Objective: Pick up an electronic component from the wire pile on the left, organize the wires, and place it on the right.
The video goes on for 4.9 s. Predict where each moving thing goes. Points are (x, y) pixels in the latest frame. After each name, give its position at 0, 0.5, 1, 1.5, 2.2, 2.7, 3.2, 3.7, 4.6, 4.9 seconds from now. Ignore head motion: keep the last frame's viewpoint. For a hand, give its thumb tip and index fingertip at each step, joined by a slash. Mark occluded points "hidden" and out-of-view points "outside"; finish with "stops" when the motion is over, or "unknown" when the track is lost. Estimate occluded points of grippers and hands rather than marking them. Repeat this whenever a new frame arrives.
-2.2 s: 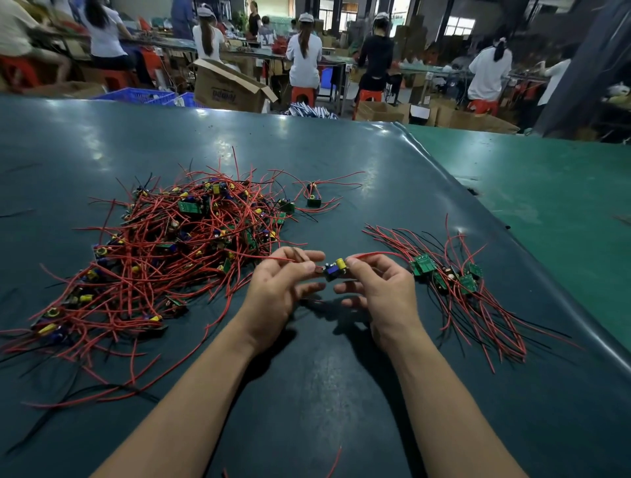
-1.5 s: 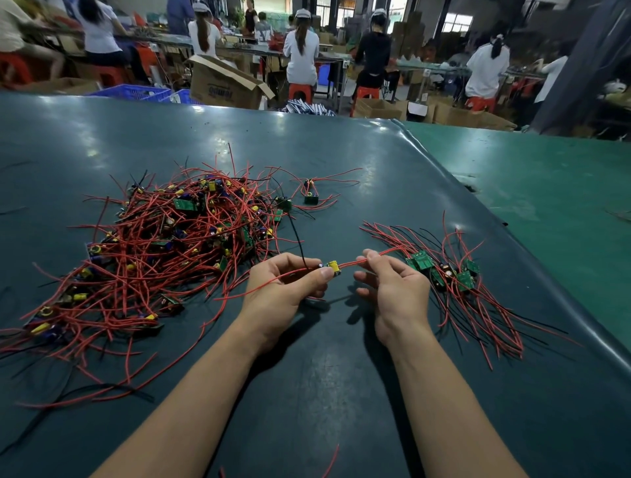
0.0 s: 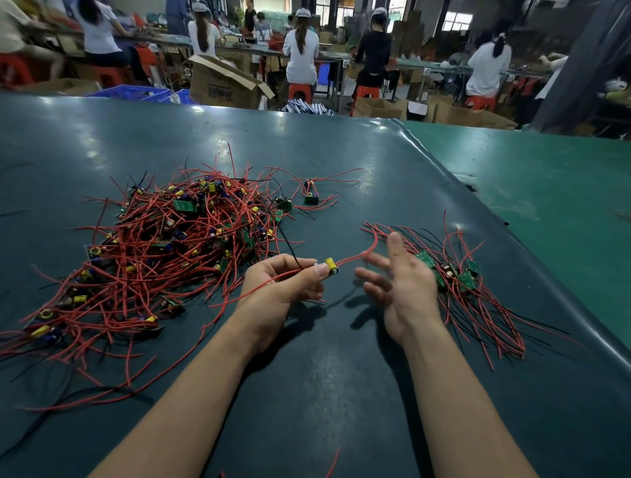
small circuit board with red and black wires: (328, 267) (332, 272) (328, 265) (286, 249) (325, 298) (324, 307) (317, 288) (328, 309) (438, 226) (464, 265)
left hand: (327, 273)/(318, 269) (331, 279)/(322, 273) (324, 269)/(324, 263) (270, 230)/(277, 240) (338, 273)/(339, 295) (342, 283)/(339, 307) (322, 262)/(331, 281) (343, 287)/(342, 309) (203, 226)/(237, 240) (248, 236)/(255, 251)
right hand: (386, 237)/(384, 249) (398, 249)/(401, 255) (408, 252)/(410, 246) (338, 281)/(343, 283) (343, 252)/(342, 262) (387, 237)/(383, 239) (330, 254)/(323, 276) (391, 240)/(397, 245) (424, 228)/(416, 231) (382, 254)/(372, 254)

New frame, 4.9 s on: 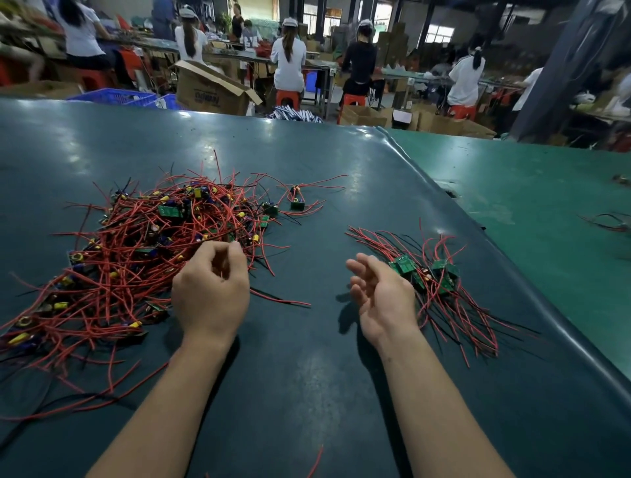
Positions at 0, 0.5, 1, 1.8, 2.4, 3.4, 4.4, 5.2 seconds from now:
small circuit board with red and black wires: hidden hidden hidden (199, 275) (302, 264) (305, 269) (295, 266) (289, 262)
left hand: (234, 241)/(240, 255) (179, 266)/(165, 257) (203, 263)/(169, 248) (210, 264)/(191, 272) (289, 264)/(295, 247) (300, 273)/(301, 261) (289, 267)/(291, 260) (283, 262)/(285, 254)
right hand: (365, 258)/(355, 258) (345, 256)/(338, 258) (340, 256)/(332, 258) (339, 255)/(331, 259) (307, 261)/(288, 265) (316, 257)/(316, 263) (387, 244)/(372, 255) (366, 242)/(363, 253)

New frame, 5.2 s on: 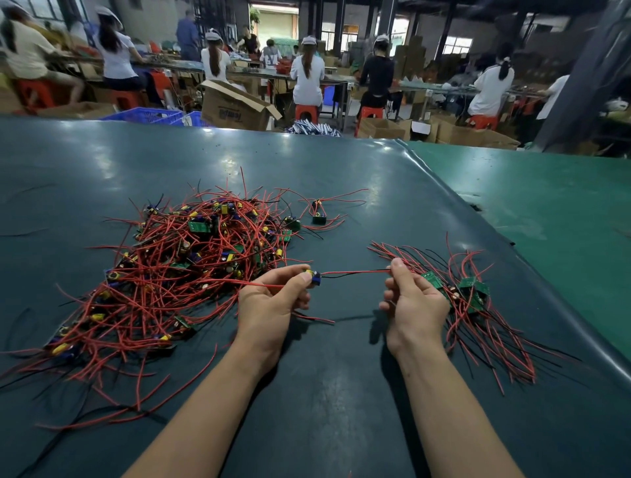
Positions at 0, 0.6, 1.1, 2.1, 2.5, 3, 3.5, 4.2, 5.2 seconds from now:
small circuit board with red and black wires: (314, 278) (302, 272) (312, 284) (325, 292) (323, 292) (324, 285) (331, 287) (374, 263) (457, 296)
left hand: (307, 278)/(309, 270) (296, 282)/(297, 260) (321, 286)/(314, 273) (333, 296)/(328, 281) (329, 294)/(323, 279) (329, 292)/(324, 275) (320, 298)/(328, 275) (273, 264)/(274, 255) (183, 276)/(157, 256)
right hand: (392, 259)/(389, 270) (310, 295)/(309, 270) (335, 272)/(324, 273) (381, 262)/(386, 269) (414, 252)/(413, 258) (379, 259)/(382, 267) (322, 293)/(317, 309) (363, 264)/(366, 267) (390, 275)/(389, 276)

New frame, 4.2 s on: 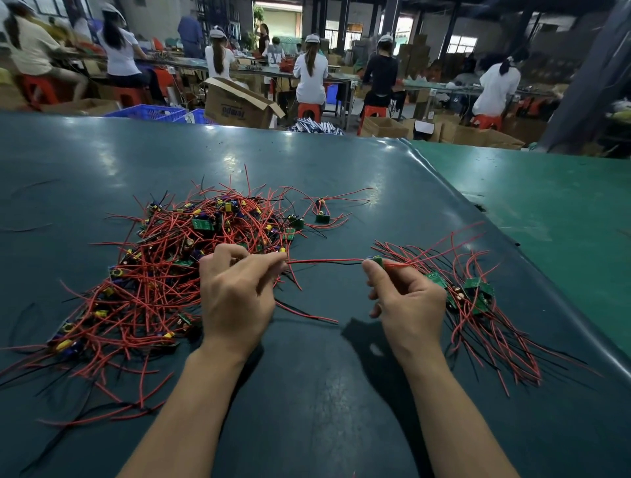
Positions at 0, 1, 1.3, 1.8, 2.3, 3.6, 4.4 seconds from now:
small circuit board with red and black wires: (378, 262) (462, 297) stops
small circuit board with red and black wires: hidden hidden hidden hidden (198, 268) (329, 283) (319, 275)
left hand: (277, 263)/(278, 253) (186, 274)/(160, 253) (187, 272)/(167, 259) (200, 272)/(189, 257) (211, 264)/(192, 255) (324, 277)/(326, 274) (330, 281)/(326, 271)
right hand: (367, 263)/(370, 267) (394, 275)/(393, 276) (390, 275)/(388, 278) (384, 272)/(381, 277) (379, 275)/(374, 277) (342, 276)/(336, 275) (391, 263)/(387, 269)

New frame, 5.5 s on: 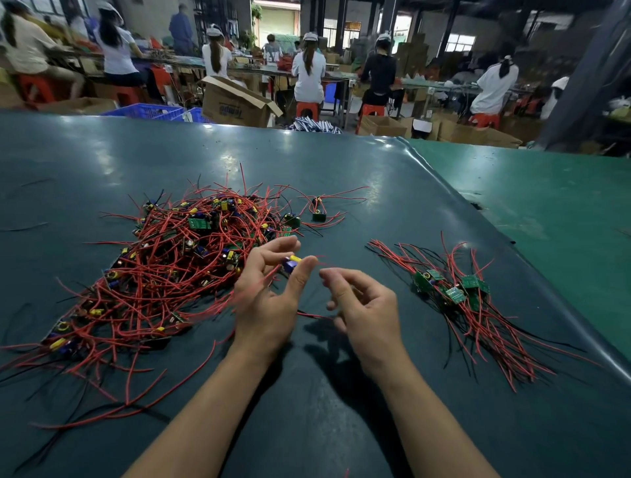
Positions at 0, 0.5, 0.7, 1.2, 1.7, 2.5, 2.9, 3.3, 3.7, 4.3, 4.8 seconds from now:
small circuit board with red and black wires: (291, 263) (321, 284) (326, 295) (324, 306) (328, 327) (339, 300) (332, 310) (418, 243) (450, 274) stops
left hand: (312, 258)/(293, 259) (341, 289)/(309, 293) (346, 298)/(324, 304) (351, 302)/(338, 318) (354, 320)/(346, 338) (337, 289)/(350, 310) (339, 305)/(338, 305) (289, 269)/(300, 251) (271, 265)/(286, 245) (180, 278)/(166, 265) (185, 275)/(172, 255)
right hand: (324, 275)/(321, 275) (328, 280)/(317, 281) (331, 277)/(324, 285) (356, 267)/(346, 278) (386, 260)/(375, 262) (340, 278)/(338, 314) (324, 295)/(334, 327) (431, 241)/(408, 262) (447, 277)/(427, 277) (425, 255)/(378, 274) (408, 252)/(368, 279)

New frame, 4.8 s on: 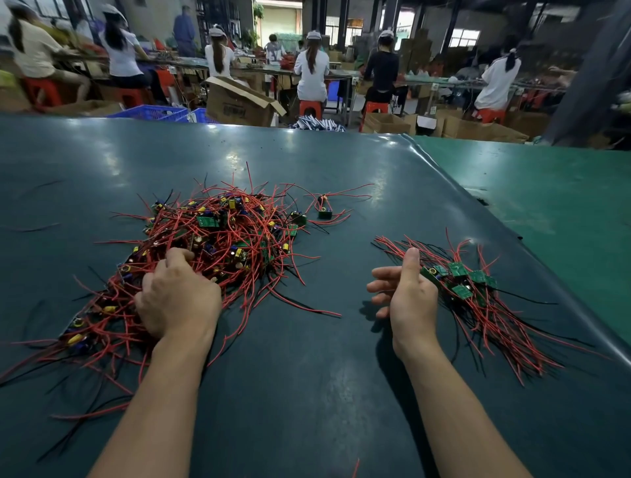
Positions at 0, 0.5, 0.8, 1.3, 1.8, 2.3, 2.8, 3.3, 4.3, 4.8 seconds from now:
small circuit board with red and black wires: hidden hidden hidden (244, 254) (287, 251) (326, 266) (334, 269) (340, 274) (333, 276) (330, 273)
left hand: (195, 273)/(182, 253) (221, 260)/(208, 242) (238, 280)/(234, 274) (248, 262)/(238, 241) (291, 250)/(279, 233) (326, 274)/(318, 264) (334, 279)/(324, 276) (333, 275)/(330, 269) (341, 281)/(338, 272) (339, 279)/(337, 271)
right hand: (415, 247)/(375, 275) (399, 248)/(368, 278) (396, 249)/(366, 280) (394, 249)/(365, 280) (376, 250)/(350, 278) (327, 284)/(318, 287) (336, 268)/(325, 276) (344, 266)/(337, 268) (351, 263)/(348, 266) (405, 256)/(402, 258)

